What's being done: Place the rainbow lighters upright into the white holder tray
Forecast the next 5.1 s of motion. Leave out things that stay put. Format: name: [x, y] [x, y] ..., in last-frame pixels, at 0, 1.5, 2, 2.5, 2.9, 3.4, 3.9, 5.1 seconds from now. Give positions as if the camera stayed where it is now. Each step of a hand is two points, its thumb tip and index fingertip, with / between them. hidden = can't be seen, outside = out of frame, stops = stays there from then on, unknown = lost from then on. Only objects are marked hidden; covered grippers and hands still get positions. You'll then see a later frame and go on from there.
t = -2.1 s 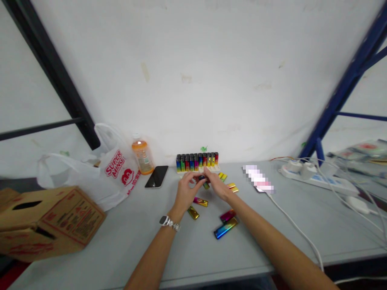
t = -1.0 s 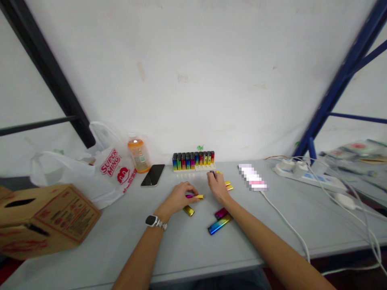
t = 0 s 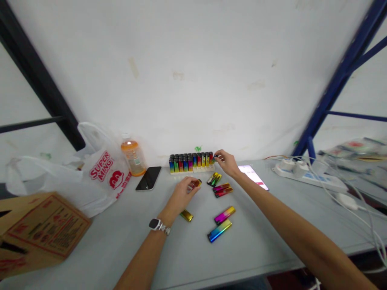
pink-gold lighter: [195, 184] [206, 175] [210, 180] [208, 179] [204, 170] [196, 163] [194, 164] hidden
green-gold lighter: [186, 215] [186, 215] [186, 215] [190, 210] [187, 204] [191, 196] [186, 187] [207, 177]
left hand: [200, 187]/[199, 183] [192, 179]/[193, 188] [199, 186]/[197, 194] [195, 189]/[196, 191] [189, 209]/[190, 203] [191, 199]/[189, 198] [192, 184]/[188, 187] [194, 184]/[195, 188]
right hand: [215, 158]/[214, 156] [206, 164]/[202, 172] [209, 170]/[207, 184] [207, 170]/[204, 176] [199, 170]/[199, 167] [195, 161]/[194, 159] [194, 162]/[191, 160] [207, 169]/[207, 183]

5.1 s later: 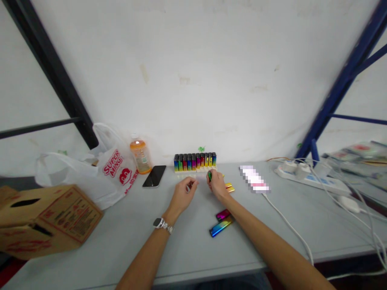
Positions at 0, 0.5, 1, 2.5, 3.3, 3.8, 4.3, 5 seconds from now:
green-gold lighter: [210, 176] [211, 176] [212, 176] [207, 161] hidden hidden hidden hidden
blue-gold rainbow lighter: [221, 226] [221, 226] [221, 226] [221, 226] [208, 197] [201, 188] [202, 195] [202, 195]
pink-gold lighter: [223, 214] [223, 214] [223, 214] [223, 214] [207, 193] [204, 189] stops
green-gold lighter: [212, 181] [212, 181] [212, 181] [212, 181] [208, 177] [206, 175] [203, 166] [213, 176]
left hand: [198, 182]/[198, 185] [199, 184]/[199, 189] [200, 186]/[200, 190] [204, 190]/[203, 194] [213, 202]/[208, 187] [199, 191]/[197, 183] [199, 190]/[197, 183] [201, 178]/[200, 184]
right hand: [210, 168]/[210, 181] [212, 167]/[209, 180] [212, 166]/[208, 173] [209, 165]/[209, 156] [206, 176]/[203, 178] [210, 177]/[205, 178] [200, 168]/[199, 166] [208, 173]/[211, 182]

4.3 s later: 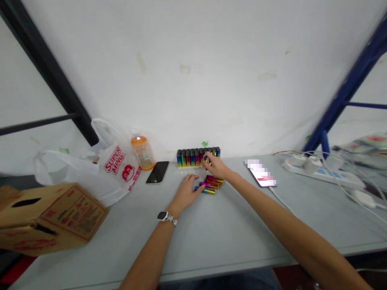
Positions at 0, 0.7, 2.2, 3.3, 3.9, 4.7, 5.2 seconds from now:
blue-gold rainbow lighter: [206, 191] [206, 191] [206, 191] [203, 176] [216, 172] [218, 169] [210, 161]
green-gold lighter: [207, 161] [218, 171] [212, 155] hidden hidden hidden hidden
left hand: [204, 186]/[201, 179] [205, 174]/[205, 179] [208, 186]/[205, 183] [205, 180]/[202, 175] [207, 176]/[206, 171] [207, 189]/[208, 184] [205, 190]/[207, 186]
right hand: [203, 163]/[202, 161] [212, 169]/[216, 178] [211, 154]/[210, 152] [205, 167]/[203, 166] [217, 161]/[217, 179] [219, 161]/[215, 172] unknown

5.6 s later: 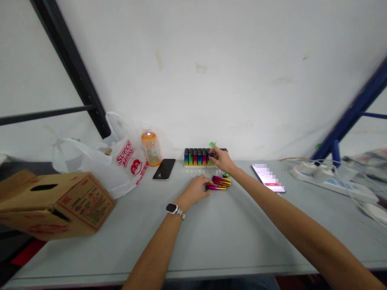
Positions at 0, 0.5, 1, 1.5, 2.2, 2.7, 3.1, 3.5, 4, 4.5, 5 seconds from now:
pink-gold lighter: [215, 188] [214, 188] [213, 187] [209, 178] [227, 175] [231, 175] [233, 173] [231, 170] [225, 156] stops
red-gold lighter: [221, 183] [221, 183] [221, 183] [221, 183] [221, 183] [221, 183] [222, 184] [223, 184] [219, 185] [218, 181] [216, 175]
left hand: [208, 191]/[213, 186] [206, 192]/[212, 187] [211, 191]/[212, 188] [214, 177]/[211, 178] [217, 176]/[217, 170] [217, 187]/[221, 183] [217, 188]/[220, 184] [213, 190]/[218, 185] [215, 190]/[216, 187] [216, 180]/[214, 181] [219, 175]/[216, 174]
right hand: [211, 159]/[208, 154] [210, 157]/[208, 155] [209, 156]/[206, 156] [210, 160]/[208, 153] [227, 164]/[225, 182] [231, 164]/[228, 178] [233, 164]/[229, 176] [229, 162]/[230, 164] [225, 155]/[224, 153] [223, 154]/[222, 154] [221, 161]/[211, 175]

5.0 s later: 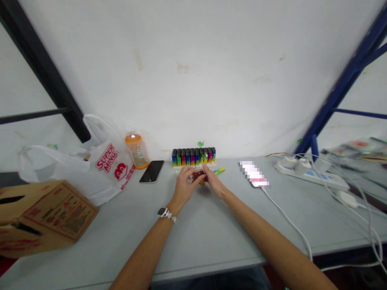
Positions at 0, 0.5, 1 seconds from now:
red-gold lighter: [200, 176] [212, 177] [215, 175]
left hand: [204, 175]/[202, 174] [201, 175]/[200, 175] [205, 188]/[209, 178]
right hand: [206, 161]/[198, 175] [212, 165]/[212, 181] [215, 163]/[213, 179]

